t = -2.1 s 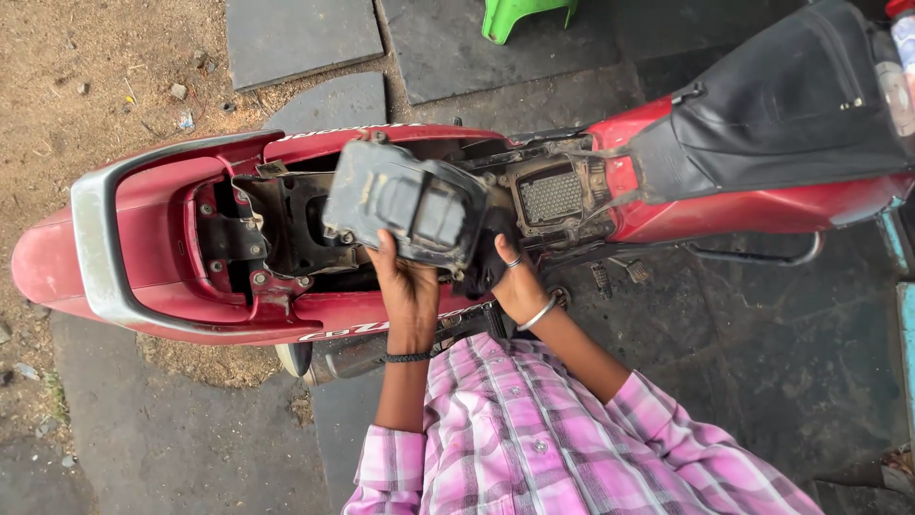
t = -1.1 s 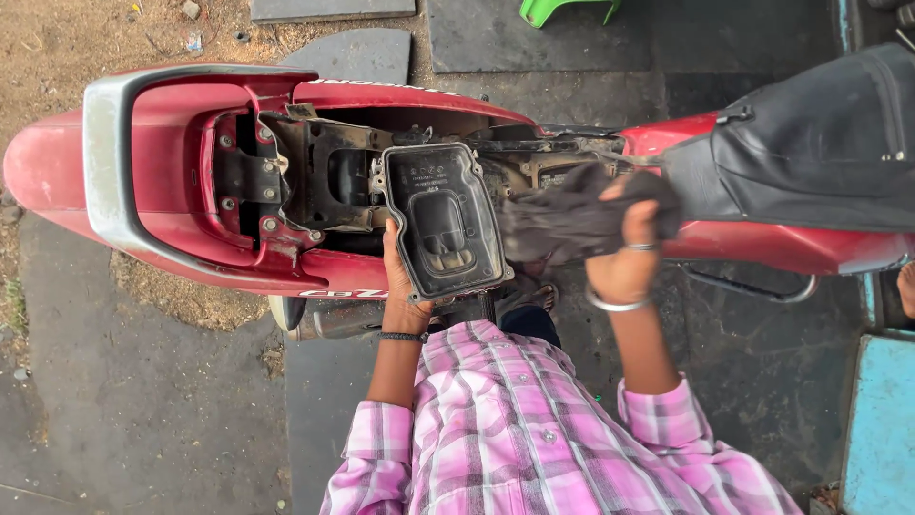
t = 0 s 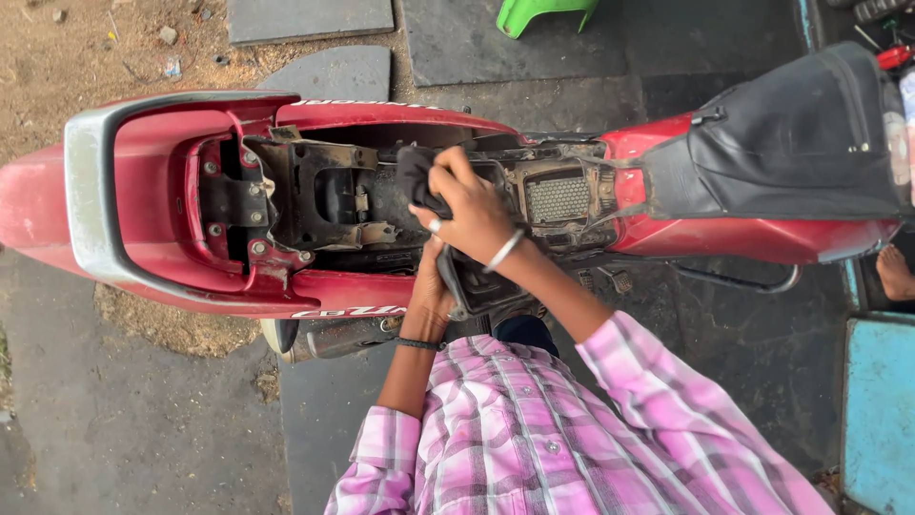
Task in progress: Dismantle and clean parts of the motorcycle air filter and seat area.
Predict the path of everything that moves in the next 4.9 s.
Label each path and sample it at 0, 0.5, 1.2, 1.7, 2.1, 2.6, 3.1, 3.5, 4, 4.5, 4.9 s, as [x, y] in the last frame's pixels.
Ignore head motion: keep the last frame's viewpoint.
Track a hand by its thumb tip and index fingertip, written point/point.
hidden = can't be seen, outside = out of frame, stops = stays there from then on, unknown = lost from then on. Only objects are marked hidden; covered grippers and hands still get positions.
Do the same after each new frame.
black plastic air filter cover: [480, 257] [467, 247] [434, 201] [381, 190] [432, 194] [420, 201] [433, 180] [413, 188] stops
black cleaning cloth: [420, 177] [438, 161] [463, 230] [421, 222] [460, 194] [450, 211] [512, 260] [545, 248] [595, 233] [495, 248] [335, 233]
dusty metal seat bracket: [323, 193] [323, 193] [323, 193] [323, 193] [323, 193] [323, 193] [323, 193] [323, 193] [323, 193] [273, 172] [284, 158]
left hand: [433, 232]/[455, 225] [430, 226]/[443, 211] [410, 201]/[413, 167] [388, 201]/[389, 175] [423, 197]/[417, 197] [413, 214]/[409, 209] [462, 211]/[448, 171] [447, 185]/[443, 162] [342, 196]/[313, 175] [226, 194]/[211, 199] [261, 230]/[239, 211]
right hand: [416, 207]/[442, 189] [442, 142]/[444, 115] [494, 248]/[469, 234] [437, 272]/[427, 259] [459, 231]/[456, 208] [453, 247]/[445, 226] [566, 248]/[573, 235] [615, 249]/[626, 237] [649, 231]/[644, 204] [513, 248]/[525, 228] [363, 240]/[374, 180]

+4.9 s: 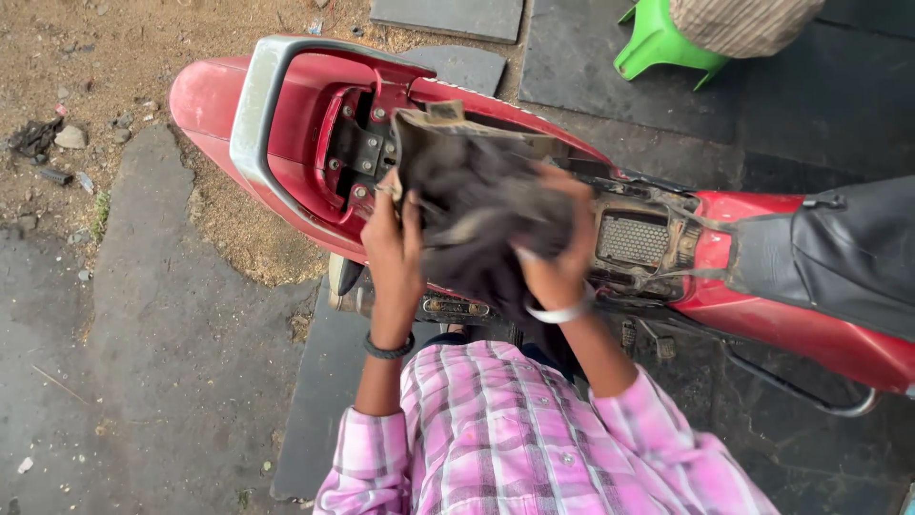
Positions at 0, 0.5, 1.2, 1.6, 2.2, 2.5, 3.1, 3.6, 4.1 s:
black cleaning cloth: [486, 222] [402, 243] [412, 245] [425, 251] [432, 259] [428, 247] [403, 234] [506, 242] [493, 268]
dusty metal seat bracket: [443, 143] [413, 162] [403, 182] [392, 186] [404, 176] [425, 191] [454, 211] [439, 217] [425, 218]
left hand: [412, 198]/[398, 175] [384, 225]/[376, 192] [366, 215]/[347, 195] [360, 213]/[344, 195] [365, 211]/[349, 193] [364, 212]/[355, 193] [377, 238]/[371, 220] [374, 232]/[364, 217] [366, 235]/[359, 223]
right hand: [508, 236]/[540, 187] [423, 217]/[421, 191] [377, 193]/[357, 173] [406, 222]/[394, 196] [393, 215]/[368, 179] [432, 253]/[403, 242] [409, 219]/[381, 185] [525, 197]/[508, 172] [459, 214]/[453, 155]

